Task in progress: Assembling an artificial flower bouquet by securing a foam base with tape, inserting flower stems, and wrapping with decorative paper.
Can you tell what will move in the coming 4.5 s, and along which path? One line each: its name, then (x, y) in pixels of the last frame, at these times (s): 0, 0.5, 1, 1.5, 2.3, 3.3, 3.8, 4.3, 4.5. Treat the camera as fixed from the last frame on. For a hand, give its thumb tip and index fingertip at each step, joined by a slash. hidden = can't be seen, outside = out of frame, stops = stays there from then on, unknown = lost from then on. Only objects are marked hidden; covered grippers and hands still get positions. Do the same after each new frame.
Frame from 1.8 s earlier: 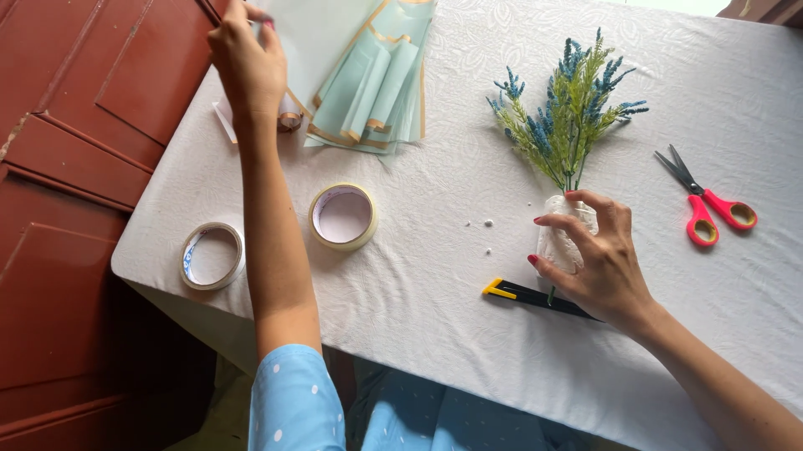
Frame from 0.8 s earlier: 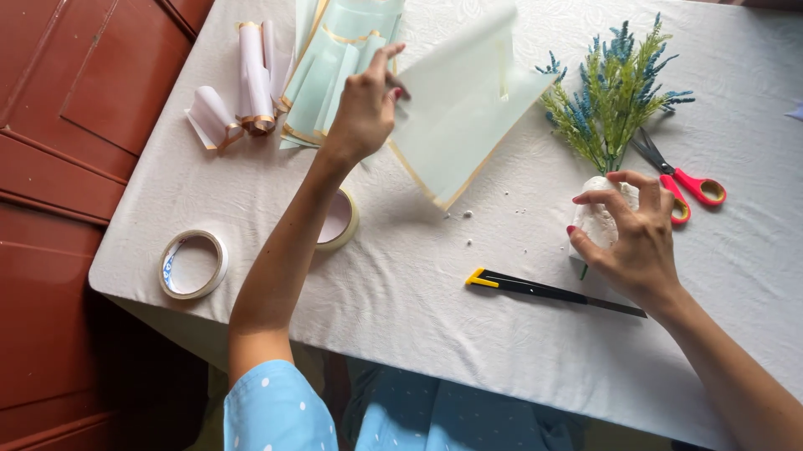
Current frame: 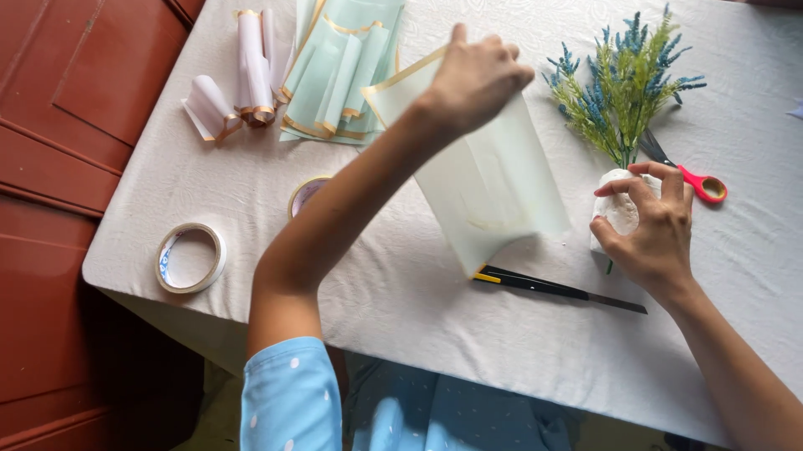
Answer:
mint green wrapping sheet with gold border: (483, 175) (513, 183) (509, 169) (510, 137) (479, 103) (537, 103) (525, 111) (513, 101) (530, 101)
artificial flowers in white foam block: (622, 135) (628, 134) (621, 113) stops
left hand: (509, 82)/(516, 89) (511, 76)/(589, 39) (452, 204)/(493, 198) (458, 175)/(416, 126) (493, 137)/(488, 111) (505, 162)/(508, 112) (530, 191)/(515, 147) (524, 179)/(513, 145) (531, 194)/(518, 149)
right hand: (604, 218)/(602, 196) (613, 216)/(610, 195) (593, 206)/(603, 183) (571, 179)/(587, 125) (554, 163)/(583, 121) (566, 160)/(603, 125) (550, 173)/(581, 142) (563, 166)/(584, 135) (558, 169)/(582, 139)

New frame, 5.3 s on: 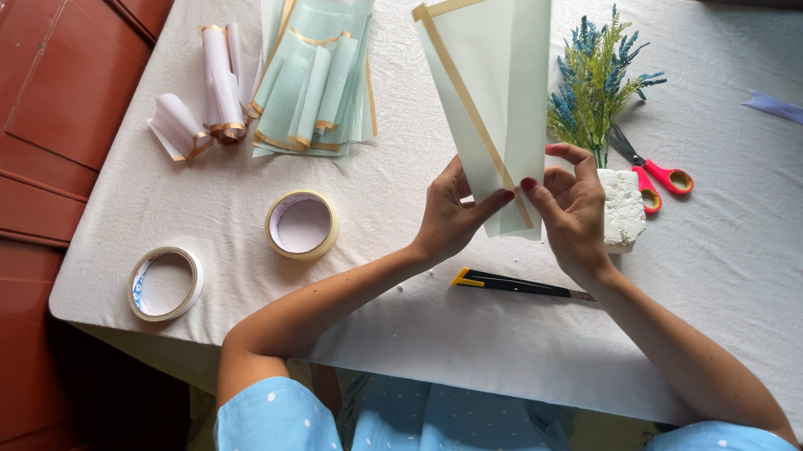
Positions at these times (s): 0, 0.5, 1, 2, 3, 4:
mint green wrapping sheet with gold border: (493, 106) (487, 110) (537, 107) (479, 100) (479, 253) (484, 256)
left hand: (511, 194)/(493, 163) (504, 174)/(498, 155) (466, 170)/(503, 121) (504, 178)/(488, 155) (449, 202)/(487, 198) (475, 240)/(493, 203)
right hand: (528, 183)/(550, 149) (508, 202)/(546, 140) (533, 216)/(524, 147) (508, 202)/(510, 186) (530, 212)/(515, 210) (536, 223)/(516, 208)

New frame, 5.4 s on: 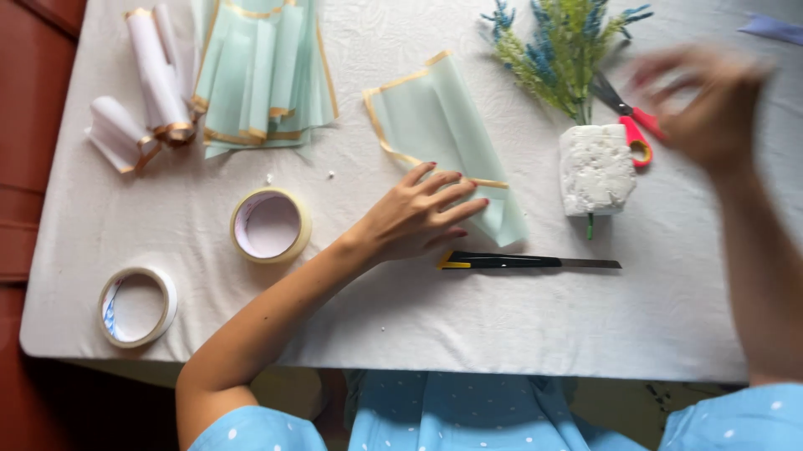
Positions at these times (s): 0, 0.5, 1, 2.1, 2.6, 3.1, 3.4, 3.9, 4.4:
red-handled scissors: (630, 115) (630, 115) (630, 115) (755, 183) (718, 182) (718, 182) (718, 182) (718, 182) hidden
mint green tape dispenser: hidden outside outside (646, 59) stops
left hand: (466, 232)/(483, 203) (457, 231)/(469, 207) (459, 236)/(465, 210) (462, 244)/(474, 215) (455, 256)/(467, 219) (452, 258)/(467, 222) (455, 261)/(463, 221) (456, 263)/(475, 219) (457, 266)/(472, 221)
right hand: (654, 81)/(638, 82) outside outside (740, 207)/(750, 196) (510, 227)/(501, 213) (512, 220)/(502, 200) (509, 222)/(494, 201) stops

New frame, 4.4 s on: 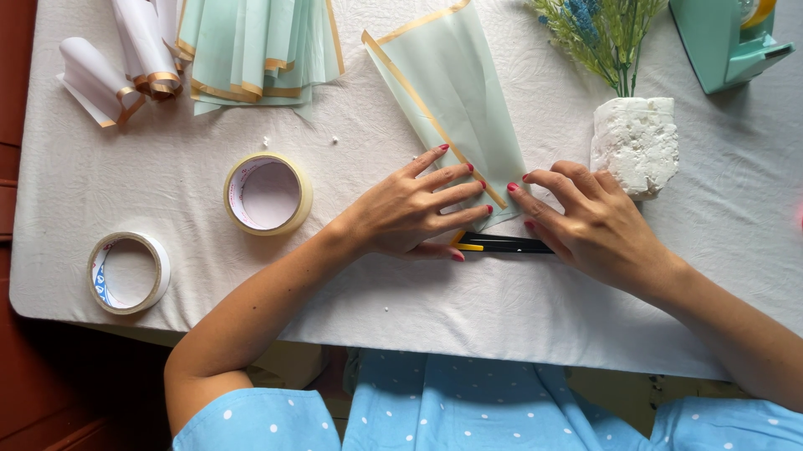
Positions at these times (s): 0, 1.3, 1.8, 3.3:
right hand: (531, 214)/(512, 189) (508, 154)/(497, 116) (508, 157)/(496, 115) unknown

